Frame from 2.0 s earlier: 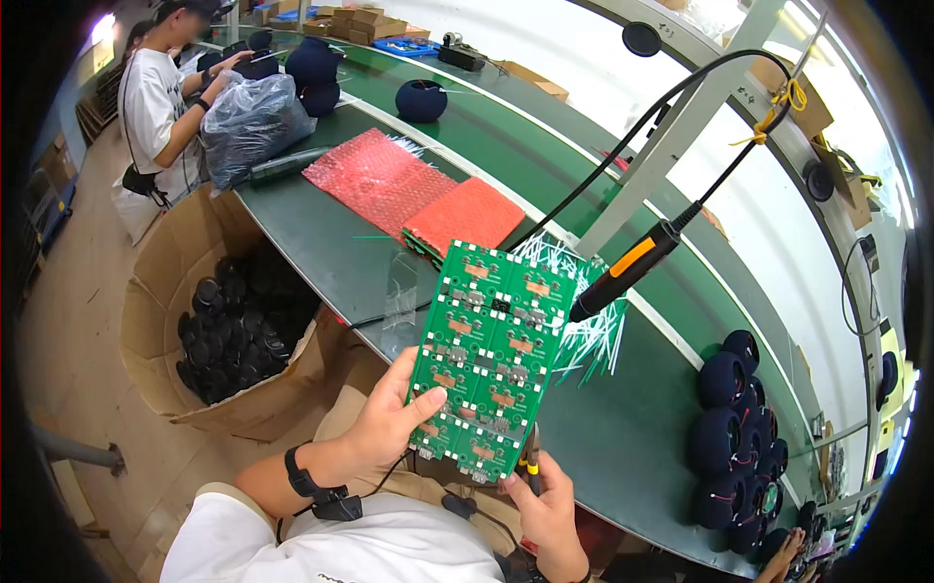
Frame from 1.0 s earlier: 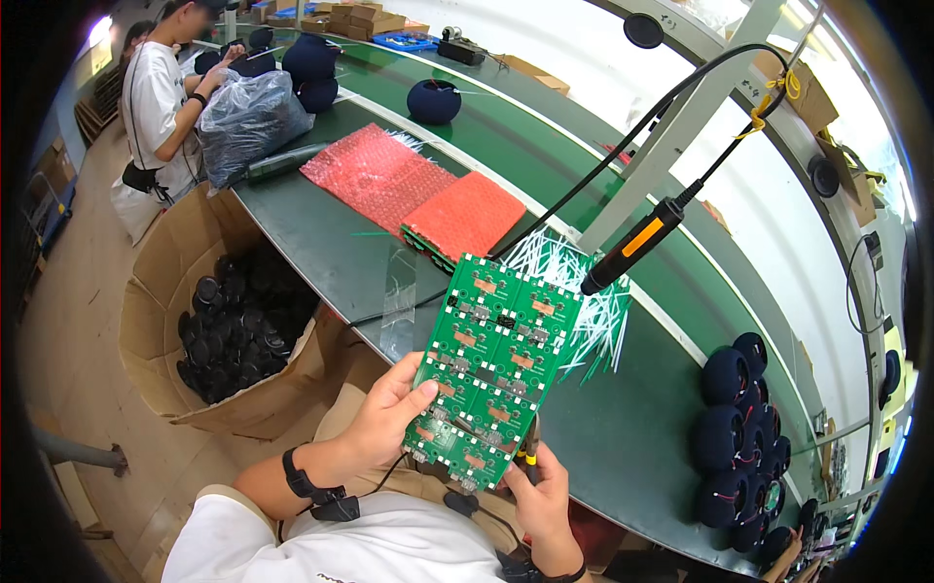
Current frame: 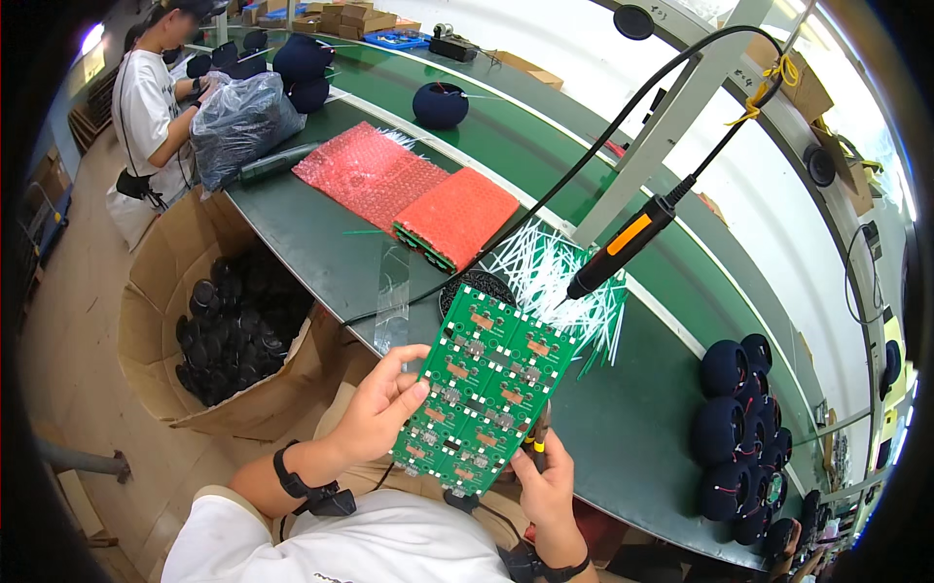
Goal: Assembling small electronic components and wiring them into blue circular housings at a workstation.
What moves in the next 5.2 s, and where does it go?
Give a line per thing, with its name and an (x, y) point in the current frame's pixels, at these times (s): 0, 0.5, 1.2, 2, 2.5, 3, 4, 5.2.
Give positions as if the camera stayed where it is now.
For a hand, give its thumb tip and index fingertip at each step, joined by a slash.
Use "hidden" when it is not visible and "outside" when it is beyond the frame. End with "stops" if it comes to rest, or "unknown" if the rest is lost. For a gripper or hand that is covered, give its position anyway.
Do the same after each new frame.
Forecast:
yellow-handled cutting pliers: (537, 440) (533, 449) (546, 443) (613, 357) (580, 417) (503, 456) (499, 466) (489, 466)
green circuit board panel: (482, 389) (480, 410) (475, 422) (439, 455) (474, 347) (436, 351) (455, 365) (433, 334)
thin green board edge strip: hidden hidden (525, 484) (603, 383) hidden hidden hidden hidden
left hand: (425, 386)/(432, 352) (431, 386)/(444, 361) (427, 396)/(441, 371) (429, 426)/(456, 407) (400, 356)/(448, 335) (402, 348)/(405, 317) (417, 349)/(428, 322) (398, 340)/(402, 309)
right hand: (511, 445)/(509, 433) (510, 452)/(504, 431) (525, 455)/(517, 448) (590, 376)/(593, 369) (536, 431)/(547, 410) (474, 466)/(482, 450) (473, 475)/(468, 469) (468, 473)/(468, 460)

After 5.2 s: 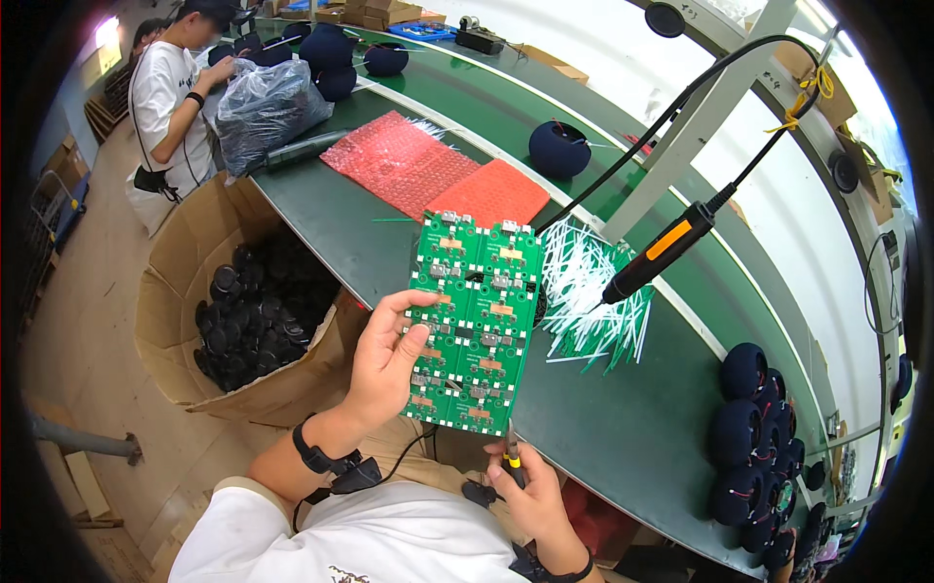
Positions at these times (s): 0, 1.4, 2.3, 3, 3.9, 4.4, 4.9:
yellow-handled cutting pliers: (512, 459) (549, 417) (586, 438) (544, 440) (550, 437) (559, 446) (659, 370)
green circuit board panel: (470, 324) (485, 372) (421, 257) (382, 198) stops
small green circuit board section: hidden (507, 299) (568, 322) (510, 332) (507, 374) (503, 381) (365, 176)
thin green board edge strip: hidden (532, 413) (580, 424) (539, 418) (525, 462) (556, 461) (636, 380)
left hand: (429, 329)/(433, 298) (442, 374)/(453, 350) (389, 228)/(394, 211) (476, 309)/(483, 270) (488, 365)/(495, 345) (476, 361)/(484, 345) (352, 183)/(339, 169)
right hand: (490, 466)/(491, 453) (523, 427)/(523, 409) (553, 447)/(552, 440) (521, 450)/(520, 440) (527, 447)/(519, 445) (543, 460)/(535, 457) (644, 371)/(645, 375)

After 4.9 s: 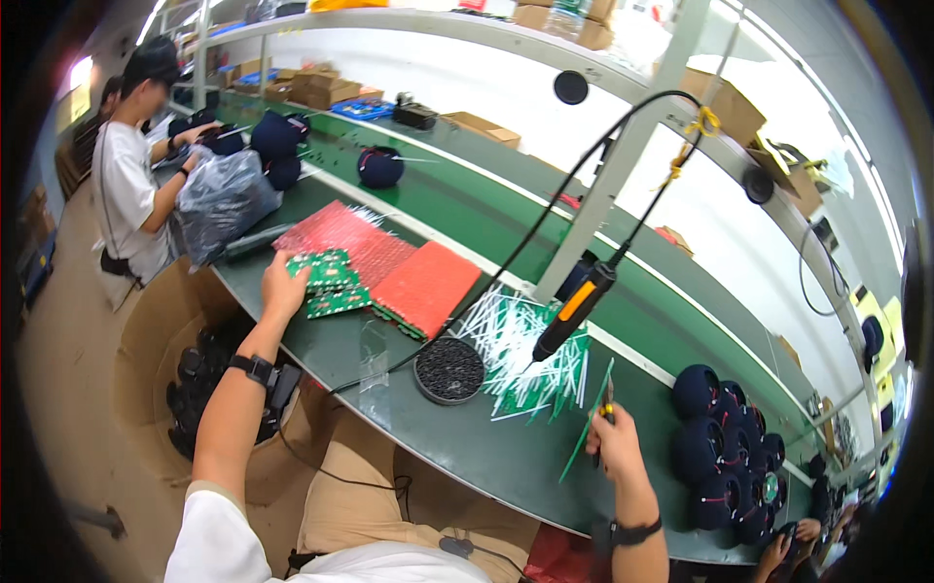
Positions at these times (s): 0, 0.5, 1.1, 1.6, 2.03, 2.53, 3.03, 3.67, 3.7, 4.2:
yellow-handled cutting pliers: (607, 410) (620, 344) (617, 323) (570, 526) (617, 468) (594, 516) (576, 498) (575, 508) (568, 504) (644, 421)
blue round housing: (578, 281) (578, 281) (613, 322) (563, 467) (545, 452) (549, 456) (549, 455) (547, 463) (547, 463) (621, 390)
white zip tie: hidden hidden (651, 320) (623, 449) (581, 468) (628, 478) (632, 480) (597, 385) (584, 384) (523, 360)
left hand: (307, 270)/(294, 257) (278, 269)/(277, 265) (279, 267)/(279, 261) (582, 472)/(588, 458) (582, 475)/(578, 464) (572, 488)/(585, 468) (572, 492)/(588, 470) (568, 413)/(563, 409) (552, 404)/(547, 400) (511, 390)/(505, 382)
right hand: (593, 413)/(594, 416) (611, 355)/(623, 347) (608, 347)/(623, 323) (557, 504)/(577, 501) (595, 465)/(591, 463) (582, 514)/(592, 506) (567, 501)/(579, 489) (562, 502)/(583, 480) (551, 507)/(575, 481) (613, 430)/(645, 407)

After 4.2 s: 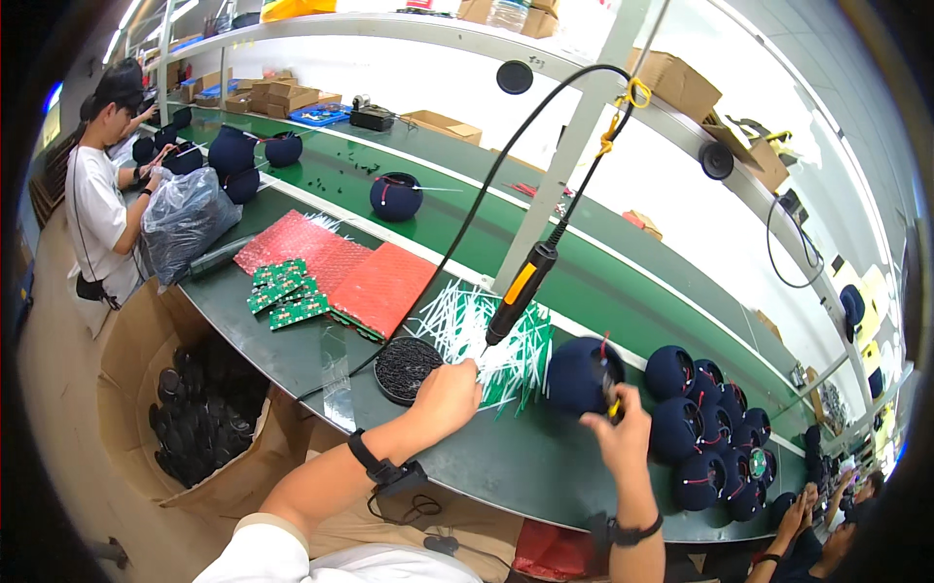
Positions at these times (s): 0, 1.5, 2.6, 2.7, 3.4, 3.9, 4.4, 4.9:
yellow-handled cutting pliers: (613, 407) (579, 332) (556, 469) (558, 467) (540, 497) (535, 491) (525, 485) (500, 493)
blue round housing: (585, 377) (679, 333) stops
blue round housing: (395, 195) (400, 181) (512, 446) (512, 447) (509, 444) (511, 446) (525, 455) (514, 455)
white zip tie: (439, 189) hidden (570, 445) (571, 444) (576, 470) (574, 473) (554, 433) (472, 315)
left hand: (474, 385)/(467, 378) (400, 198)/(391, 173) (539, 472)/(533, 469) (535, 472)/(531, 468) (522, 484)/(541, 464) (525, 484)/(542, 464) (538, 453)/(533, 450) (486, 376)/(484, 384)
right hand: (582, 418)/(613, 393) (581, 338)/(588, 340) (539, 460)/(538, 461) (539, 459)/(538, 459) (533, 501)/(546, 486) (528, 494)/(540, 477) (529, 492)/(538, 477) (497, 499)/(515, 461)

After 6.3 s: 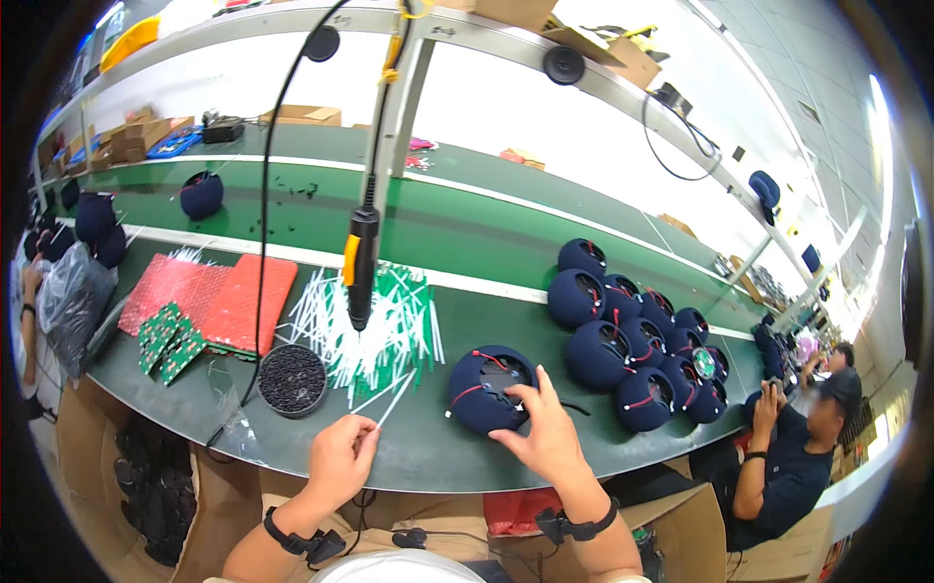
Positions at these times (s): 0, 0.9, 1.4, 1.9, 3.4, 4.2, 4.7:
yellow-handled cutting pliers: (569, 407) (569, 407) (569, 407) (569, 407) (569, 407) (513, 462) (479, 479)
blue round housing: (492, 389) (436, 230) stops
blue round housing: (201, 194) (201, 194) (201, 194) (229, 195) (399, 448) stops
white zip tie: (394, 401) (401, 375) hidden hidden hidden hidden hidden
white zip tie: hidden (177, 176) (177, 176) (245, 164) (498, 438) (501, 456) (507, 457)
left hand: (375, 432)/(373, 429) (384, 403)/(387, 394) (266, 331)/(265, 297) (226, 203)/(224, 188) (446, 463)/(436, 456) (447, 484)/(451, 456) (448, 481)/(451, 454)
right hand: (500, 424)/(520, 390) (490, 326)/(501, 305) (540, 433)/(549, 425) (530, 439)/(539, 434) (463, 450)/(463, 450) (509, 475)/(528, 460) (477, 493)/(485, 462)

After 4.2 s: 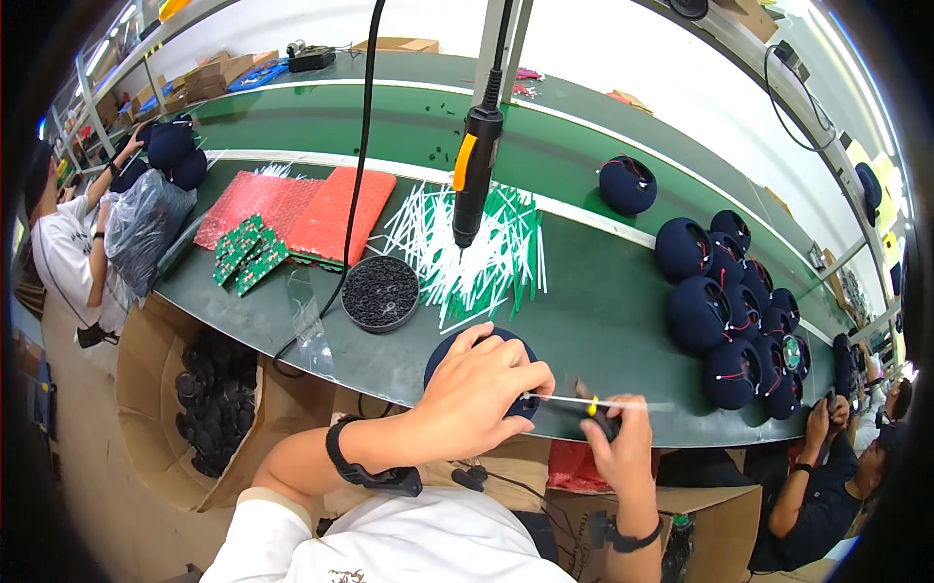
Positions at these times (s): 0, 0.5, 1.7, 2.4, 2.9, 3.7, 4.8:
yellow-handled cutting pliers: (595, 411) (560, 424) (554, 418) (581, 375) (581, 375) (581, 375) hidden
small green circuit board section: (235, 252) (235, 252) (235, 252) (235, 252) (235, 252) (235, 252) (367, 358)
blue round housing: (480, 376) (481, 375) (464, 387) (463, 396) (541, 284) (637, 183) (614, 181)
white zip tie: (601, 402) (608, 404) (608, 370) (449, 240) hidden hidden hidden
left hand: (525, 425)/(538, 394) (527, 421)/(538, 392) (532, 380)/(525, 374) (455, 278)/(445, 269) (432, 375)/(431, 364) (439, 374)/(437, 367) (340, 372)/(334, 327)
right hand: (587, 425)/(609, 412) (552, 439)/(569, 406) (541, 422)/(561, 404) (526, 432)/(542, 381) (566, 340)/(597, 305) (634, 193)/(645, 178) (361, 351)/(367, 336)

